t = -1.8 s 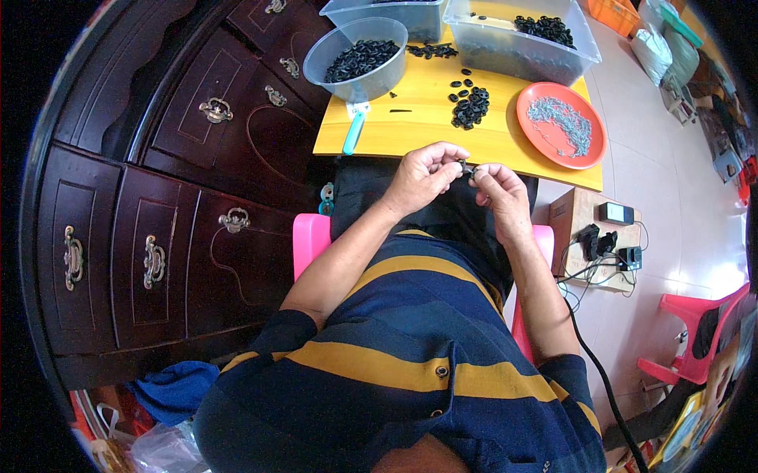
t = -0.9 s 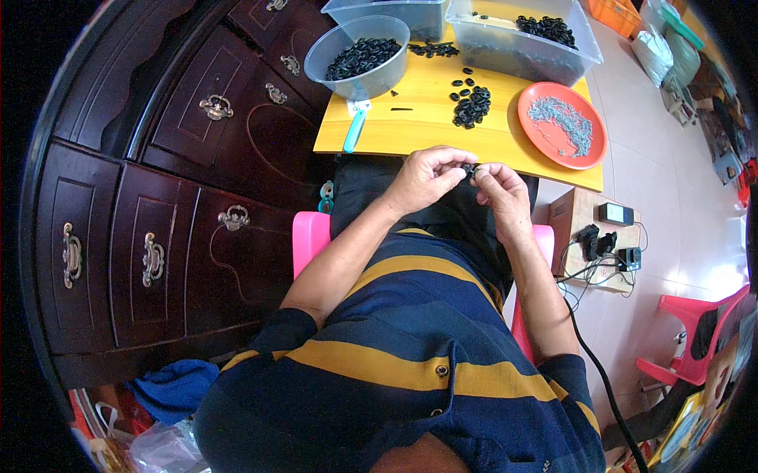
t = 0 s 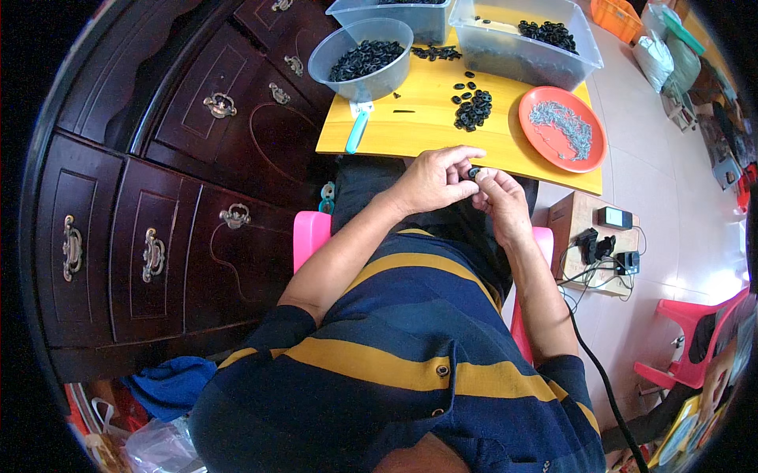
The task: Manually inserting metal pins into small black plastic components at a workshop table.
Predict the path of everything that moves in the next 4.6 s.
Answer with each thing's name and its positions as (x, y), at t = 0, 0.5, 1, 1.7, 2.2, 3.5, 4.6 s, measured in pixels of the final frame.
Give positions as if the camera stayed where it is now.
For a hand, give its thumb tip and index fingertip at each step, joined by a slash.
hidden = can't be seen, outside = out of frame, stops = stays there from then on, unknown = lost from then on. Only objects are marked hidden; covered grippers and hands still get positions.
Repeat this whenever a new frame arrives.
left hand: (472, 187)/(481, 165) (477, 181)/(478, 164) (474, 181)/(477, 166) (474, 181)/(476, 167) (474, 178)/(476, 165) (431, 94)/(435, 87) (452, 131)/(445, 130)
right hand: (481, 174)/(475, 176) (488, 171)/(481, 173) (484, 170)/(477, 176) (482, 172)/(476, 175) (480, 171)/(475, 176) (456, 194)/(459, 203) (458, 196)/(460, 203)

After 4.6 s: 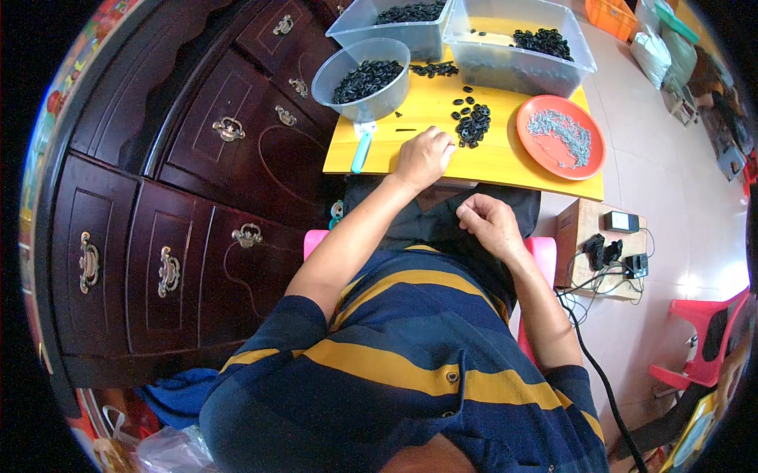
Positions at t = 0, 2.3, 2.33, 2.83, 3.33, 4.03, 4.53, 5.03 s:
left hand: (453, 147)/(447, 146) (544, 136)/(540, 132) (544, 135)/(539, 131) (496, 161)/(492, 157) (485, 184)/(482, 178) (482, 182)/(476, 182) (475, 185)/(471, 192) (469, 173)/(466, 183)
right hand: (461, 211)/(465, 218) (481, 190)/(481, 180) (482, 190)/(482, 180) (501, 181)/(495, 178) (494, 182)/(486, 189) (490, 184)/(484, 192) stops

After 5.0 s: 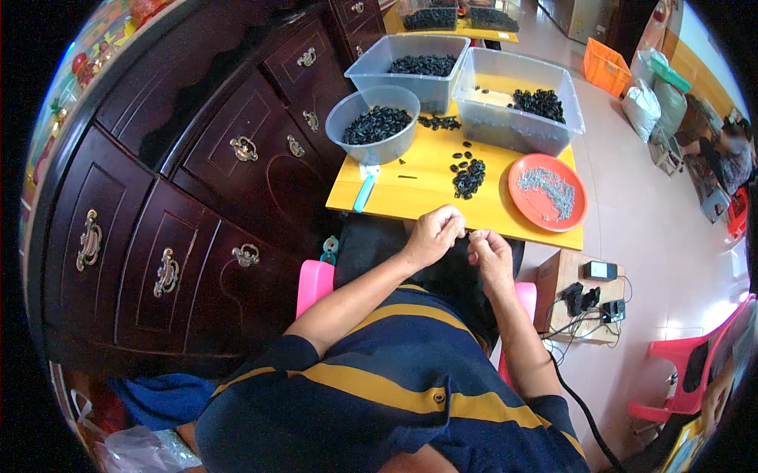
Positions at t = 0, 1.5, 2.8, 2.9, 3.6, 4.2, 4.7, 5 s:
small black plastic insert: (469, 233) (467, 236) (468, 236) (468, 236) (456, 245) stops
small silver metal pin: hidden (463, 240) (465, 238) (465, 238) (452, 244) stops
left hand: (462, 221)/(458, 230) (458, 234)/(459, 234) (460, 235)/(460, 236) (460, 235)/(460, 235) (528, 197)/(529, 190) (539, 191)/(540, 187) (440, 153)/(440, 148) (455, 159)/(454, 152)
right hand: (475, 234)/(472, 241) (471, 239)/(472, 231) (468, 241)/(469, 235) (468, 241)/(469, 235) (459, 246)/(458, 241) stops

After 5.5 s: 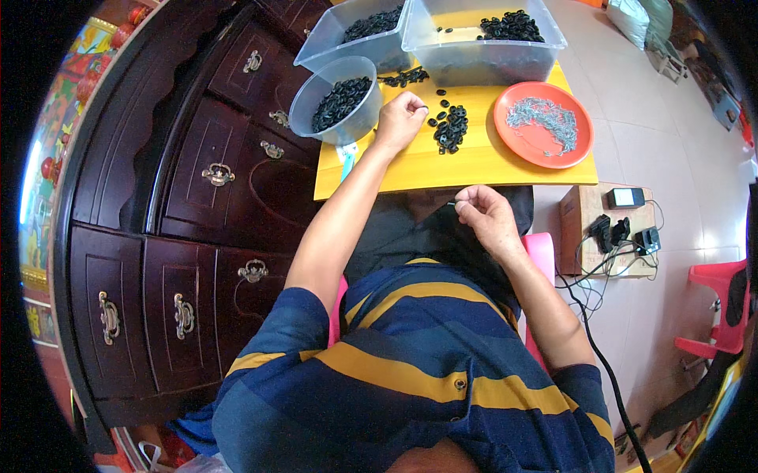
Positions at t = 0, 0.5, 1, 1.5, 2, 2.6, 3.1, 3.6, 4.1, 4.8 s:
small black plastic insert: (456, 202) (462, 192) (462, 196) (464, 193) (461, 196) (458, 199) (455, 200) (456, 200) (459, 198) (479, 181)
black oval plastic component: (424, 109) (428, 177) (432, 192) (421, 192) (419, 194) (427, 199) (432, 205) (435, 205) (431, 204) (444, 211)
left hand: (425, 110)/(422, 106) (438, 180)/(438, 167) (445, 196)/(444, 182) (433, 190)/(435, 180) (429, 191)/(435, 183) (439, 202)/(442, 187) (443, 207)/(448, 192) (446, 209)/(449, 194) (443, 205)/(447, 190) (485, 219)/(484, 213)
right hand: (458, 207)/(458, 203) (467, 196)/(468, 191) (466, 197)/(466, 193) (467, 194)/(468, 191) (465, 198)/(465, 193) (462, 201)/(462, 197) (460, 202)/(460, 199) (460, 201)/(459, 199) (463, 201)/(463, 197) (481, 187)/(481, 183)

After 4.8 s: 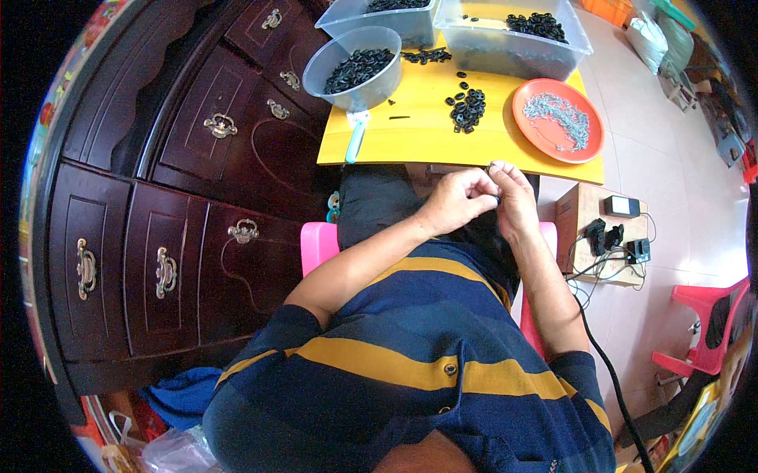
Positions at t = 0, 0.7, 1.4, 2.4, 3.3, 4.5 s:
small black plastic insert: (491, 163) (482, 168) (468, 178) (466, 180) (466, 181) hidden
left hand: (493, 202)/(493, 195) (474, 196)/(485, 188) (459, 186)/(459, 167) (456, 185)/(460, 168) (455, 185)/(460, 167) (462, 190)/(466, 174)
right hand: (493, 170)/(493, 166) (488, 171)/(488, 168) (473, 180)/(473, 176) (470, 183)/(470, 180) stops

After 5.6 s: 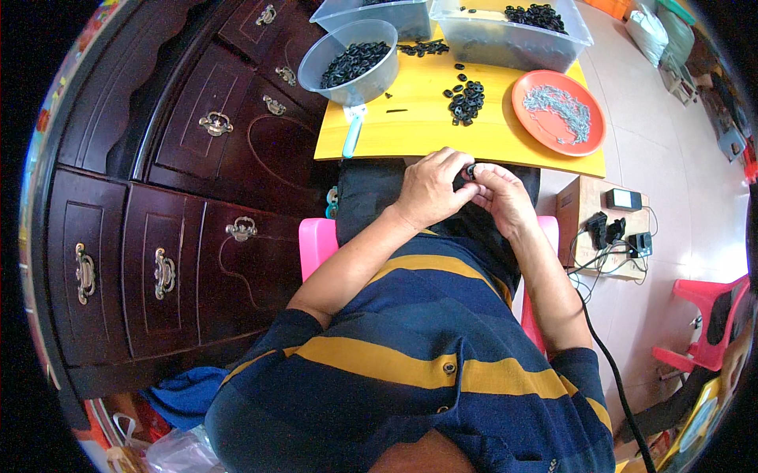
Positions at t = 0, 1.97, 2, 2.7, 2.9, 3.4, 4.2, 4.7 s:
left hand: (474, 184)/(471, 160) (478, 172)/(481, 159) (478, 172)/(481, 158) (479, 175)/(480, 162) (464, 169)/(465, 163) (400, 11)/outside (536, 124)/(537, 120) (539, 125)/(538, 122)
right hand: (480, 168)/(475, 170) (488, 167)/(482, 167) (488, 166)/(482, 167) (485, 166)/(481, 169) (474, 171)/(470, 175) (467, 181)/(465, 185) (455, 186)/(455, 187) (456, 186)/(457, 187)

